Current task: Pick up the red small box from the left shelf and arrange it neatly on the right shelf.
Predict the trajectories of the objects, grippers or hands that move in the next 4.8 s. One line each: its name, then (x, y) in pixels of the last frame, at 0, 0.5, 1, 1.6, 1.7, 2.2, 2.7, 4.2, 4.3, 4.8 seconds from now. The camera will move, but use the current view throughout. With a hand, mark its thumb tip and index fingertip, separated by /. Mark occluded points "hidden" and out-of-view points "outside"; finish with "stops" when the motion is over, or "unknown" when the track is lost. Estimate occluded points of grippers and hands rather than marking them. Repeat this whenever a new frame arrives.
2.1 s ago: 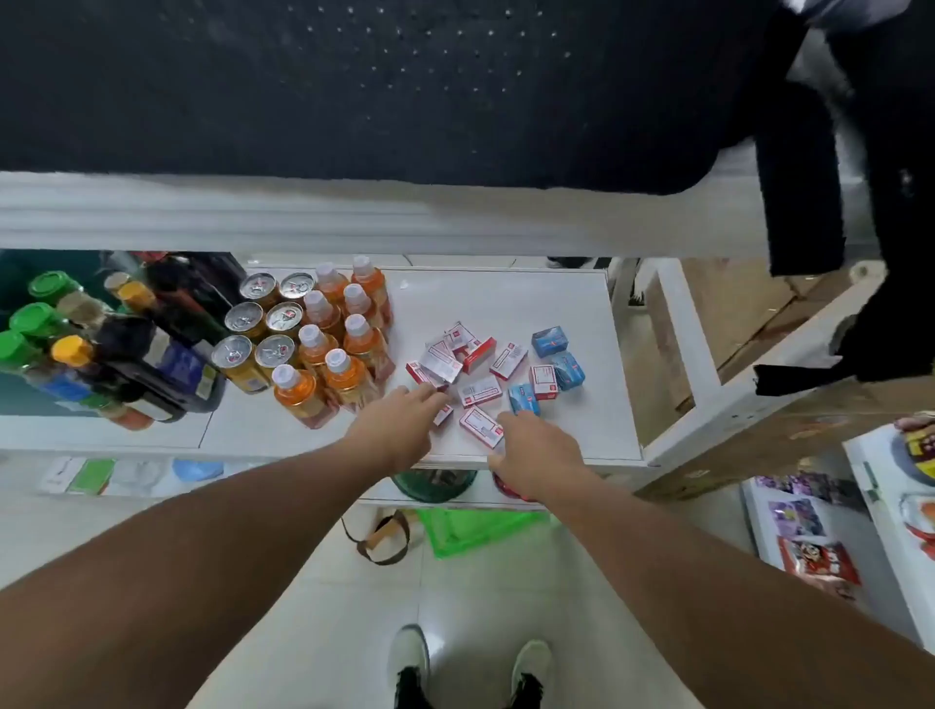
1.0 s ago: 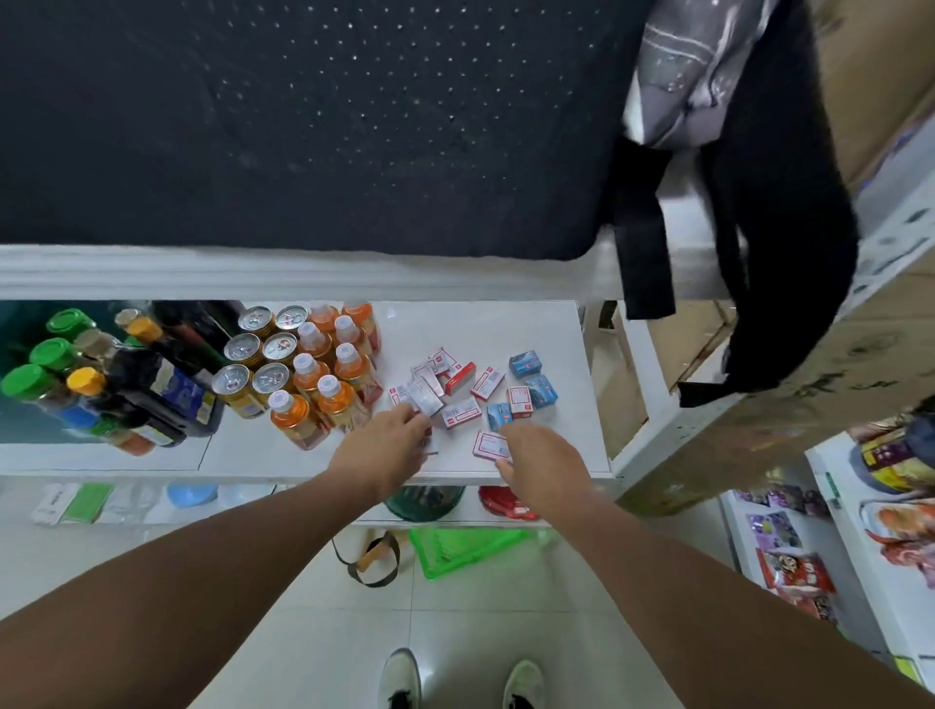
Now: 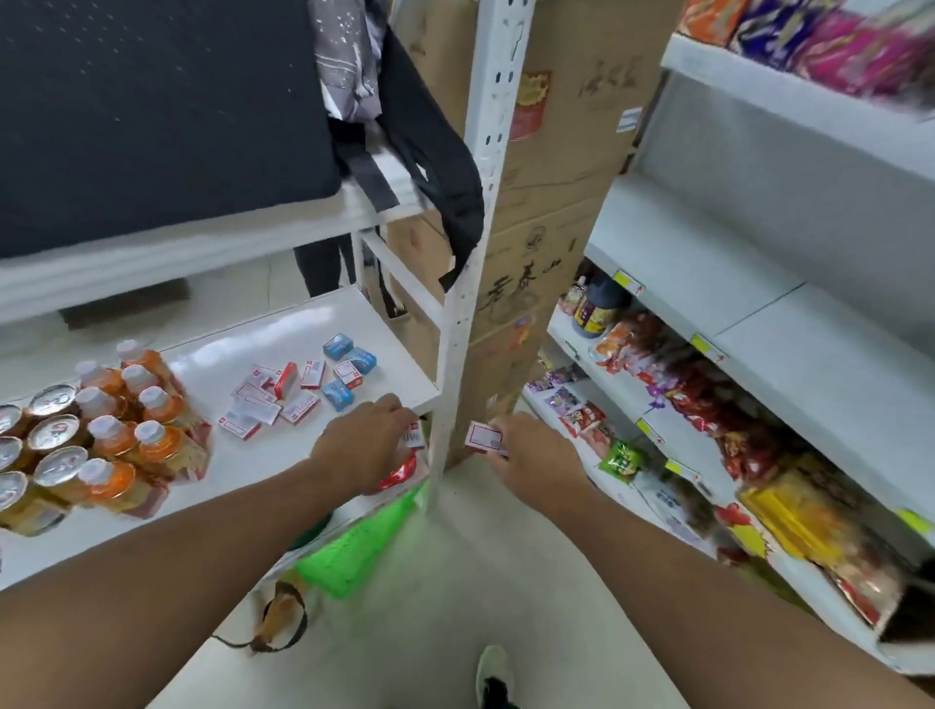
small red and white box: (415, 436) (586, 467) (746, 482) (809, 428) (820, 409) (805, 376) (838, 384) (860, 386) stops
small red and white box: (485, 437) (674, 503) (852, 534) (919, 500) (929, 482) (857, 431) (888, 427) (854, 388) (856, 388) (865, 387)
left hand: (415, 442)/(419, 410) (587, 479)/(595, 454) (751, 492)/(757, 470) (811, 443)/(824, 420) (825, 418)/(841, 398) (802, 383)/(813, 376) (836, 394)/(841, 387) (806, 365)/(831, 356) (810, 366)/(831, 356) (847, 370)/(848, 364)
right hand: (489, 452)/(494, 439) (675, 516)/(674, 500) (844, 549)/(837, 527) (901, 514)/(908, 508) (915, 502)/(921, 495) (847, 450)/(853, 443) (879, 443)/(880, 439) (847, 401)/(855, 396) (849, 400)/(860, 398) (893, 398)/(894, 388)

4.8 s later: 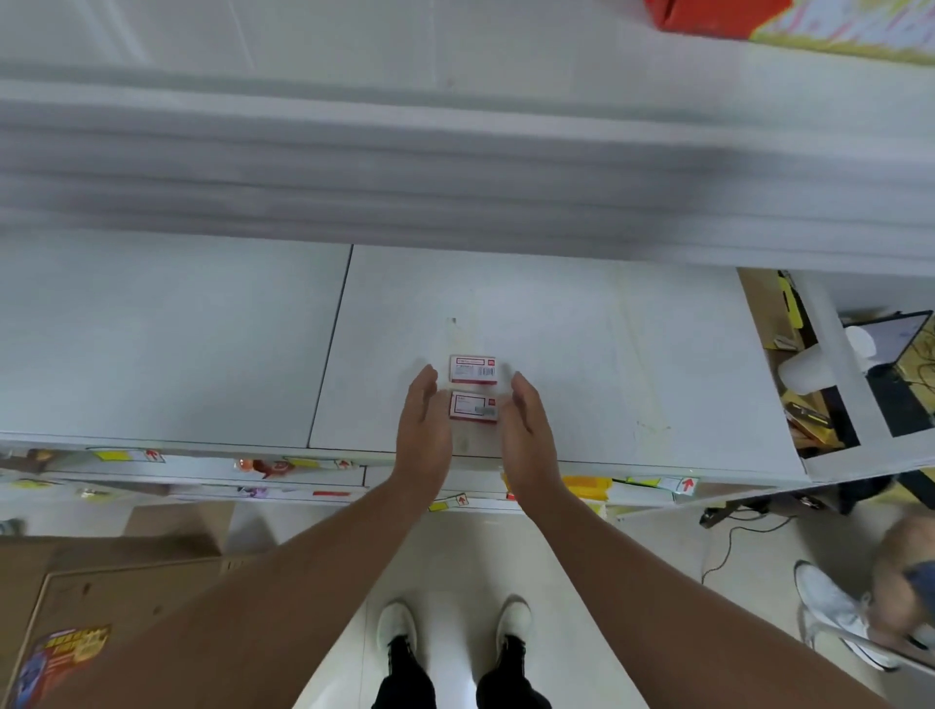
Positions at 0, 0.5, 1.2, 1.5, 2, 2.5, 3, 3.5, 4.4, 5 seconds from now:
small red and white box: (473, 368) (477, 365) (471, 330) stops
small red and white box: (473, 406) (474, 389) (471, 353) stops
left hand: (442, 396)/(438, 370) (450, 358)/(479, 364) (434, 324)/(456, 331) (411, 350)/(409, 344) (397, 418)/(380, 377) (392, 569)/(358, 507) outside outside unknown
right hand: (505, 400)/(497, 378) (497, 378)/(501, 356) (508, 332)/(492, 337) (487, 368)/(493, 353) (488, 439)/(503, 394) (505, 549)/(500, 474) outside outside unknown

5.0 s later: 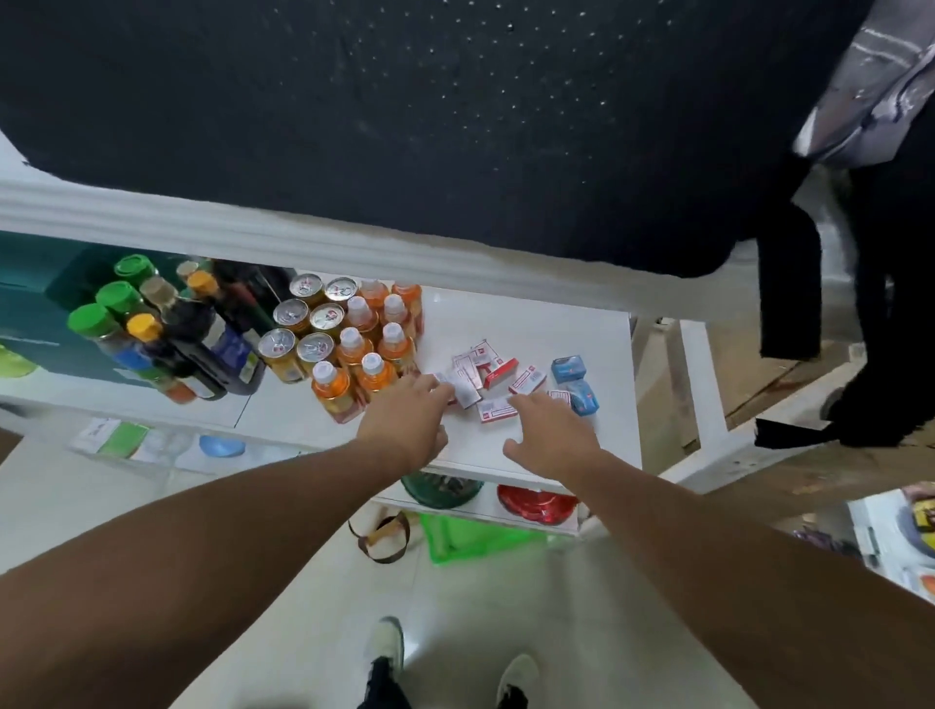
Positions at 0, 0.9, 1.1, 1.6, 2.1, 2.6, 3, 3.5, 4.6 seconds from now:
small red and white box: (463, 389) (471, 384) (463, 380) (471, 400) (493, 428) (605, 556) outside outside outside
small red and white box: (497, 409) (494, 402) (505, 399) (529, 423) (558, 470) (703, 649) outside outside outside
left hand: (445, 422)/(454, 384) (452, 395)/(470, 365) (446, 390)/(459, 363) (466, 409)/(466, 385) (487, 436)/(491, 408) (598, 579)/(618, 539) outside outside outside
right hand: (506, 440)/(512, 398) (515, 411)/(504, 399) (520, 407)/(515, 393) (538, 436)/(539, 410) (551, 491)/(569, 466) (695, 679)/(716, 643) outside outside outside

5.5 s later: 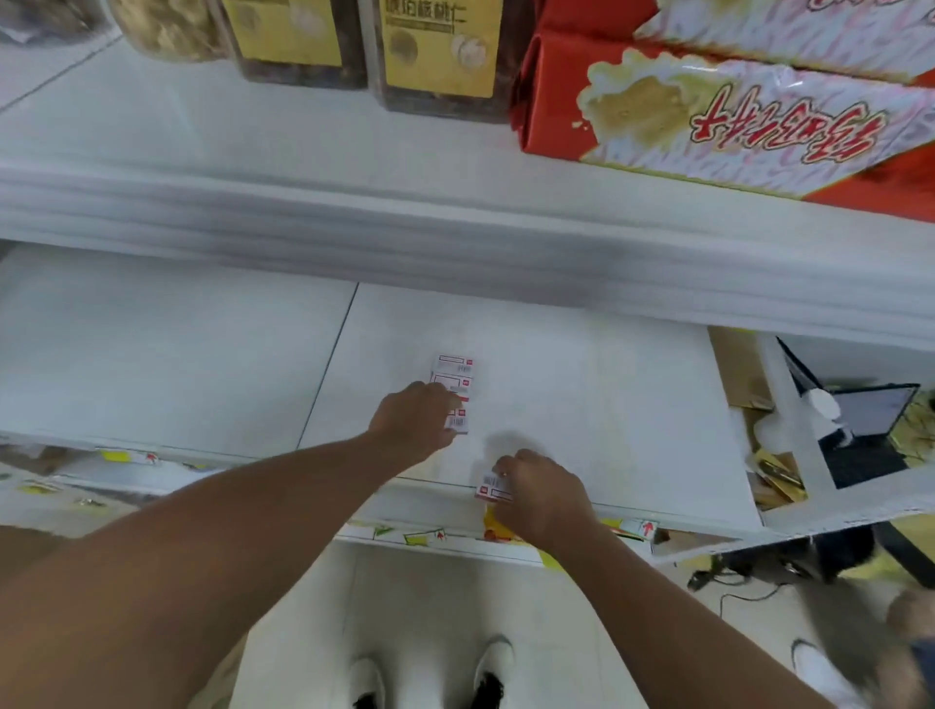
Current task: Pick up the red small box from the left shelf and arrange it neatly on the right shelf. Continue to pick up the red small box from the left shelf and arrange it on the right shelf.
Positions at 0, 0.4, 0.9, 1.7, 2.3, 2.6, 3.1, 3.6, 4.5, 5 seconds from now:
small red and white box: (454, 364) (454, 364) (454, 364) (454, 364) (462, 336) (470, 335) stops
small red and white box: (453, 384) (453, 384) (453, 384) (453, 384) (459, 355) (466, 352) stops
small red and white box: (454, 418) (450, 410) (442, 404) (447, 406) (454, 373) (461, 370) stops
small red and white box: (495, 487) (480, 474) (439, 437) (443, 437) (451, 393) stops
left hand: (454, 426)/(458, 396) (446, 416)/(447, 387) (366, 444)/(378, 426) (420, 421)/(439, 404) (423, 366)/(445, 367) (410, 375)/(408, 354) (363, 402)/(372, 380) (318, 428)/(319, 398) outside/(126, 706) outside
right hand: (503, 503)/(501, 478) (484, 488)/(481, 462) (439, 454)/(438, 423) (452, 425)/(452, 403) (465, 373)/(457, 360) (469, 369)/(463, 364) (429, 412)/(450, 386) (417, 450)/(435, 406) outside/(263, 632) outside

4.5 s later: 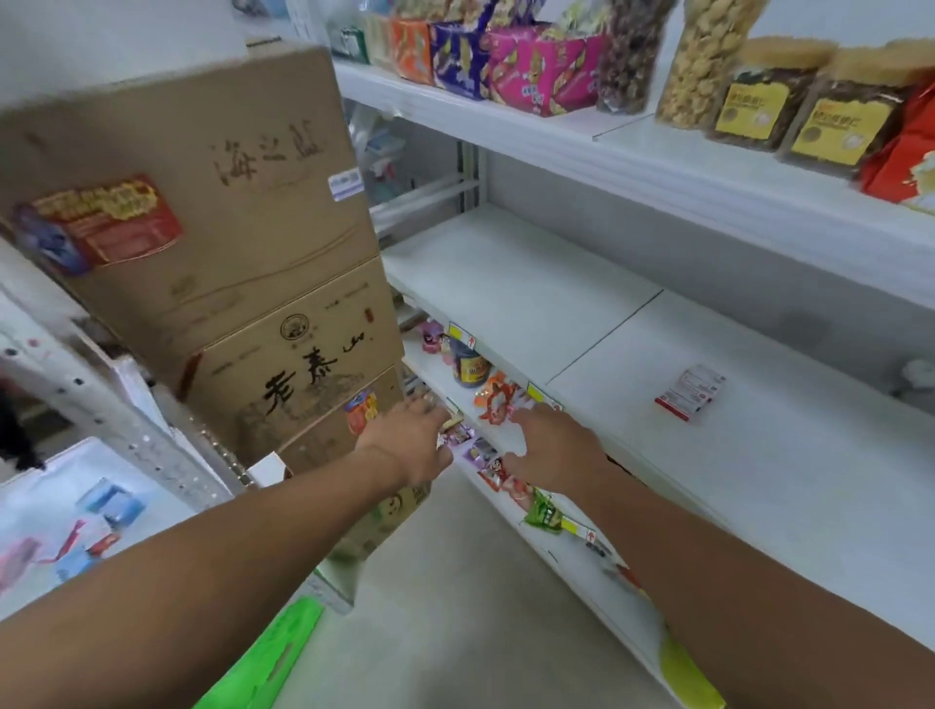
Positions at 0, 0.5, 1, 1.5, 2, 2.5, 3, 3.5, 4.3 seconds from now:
small red and white box: hidden (30, 559) (30, 559) (30, 559) (30, 559) (30, 559) (30, 559) (33, 564) (7, 570)
left hand: (449, 445)/(445, 409) (254, 550)/(251, 516) outside outside outside outside outside outside outside
right hand: (503, 454)/(515, 421) (305, 555)/(324, 516) outside/(53, 671) outside outside outside outside (7, 560)/outside outside

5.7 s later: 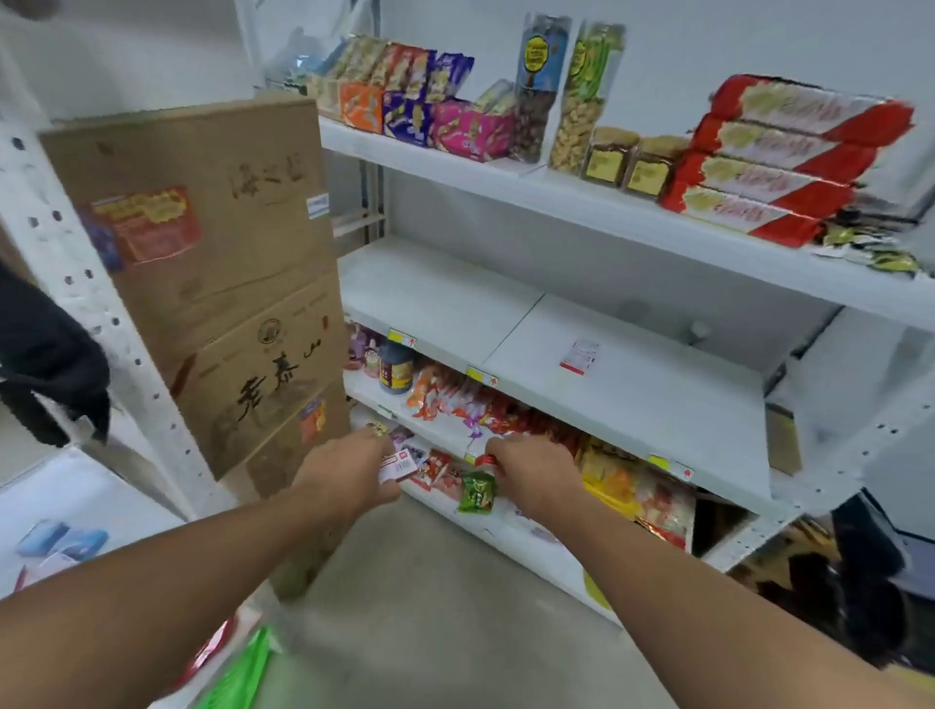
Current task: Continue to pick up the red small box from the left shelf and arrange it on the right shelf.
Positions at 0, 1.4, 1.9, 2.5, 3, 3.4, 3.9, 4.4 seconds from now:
small red and white box: (397, 465) (539, 390) (568, 382) (584, 377) (580, 376) (580, 376) (580, 376) (582, 367)
small red and white box: (486, 460) (599, 416) (620, 400) (618, 399) (578, 378) (572, 384) (579, 375) (582, 365)
left hand: (401, 485)/(391, 469) (536, 390)/(538, 381) (568, 377)/(573, 367) (578, 372)/(582, 369) (538, 373)/(544, 375) (533, 385)/(543, 383) (565, 364)/(574, 363) (571, 344)/(584, 353)
right hand: (502, 462)/(499, 457) (607, 417)/(604, 415) (626, 400)/(620, 398) (624, 398)/(620, 397) (587, 388)/(585, 380) (574, 393)/(577, 386) (600, 374)/(598, 367) (601, 354)/(594, 358)

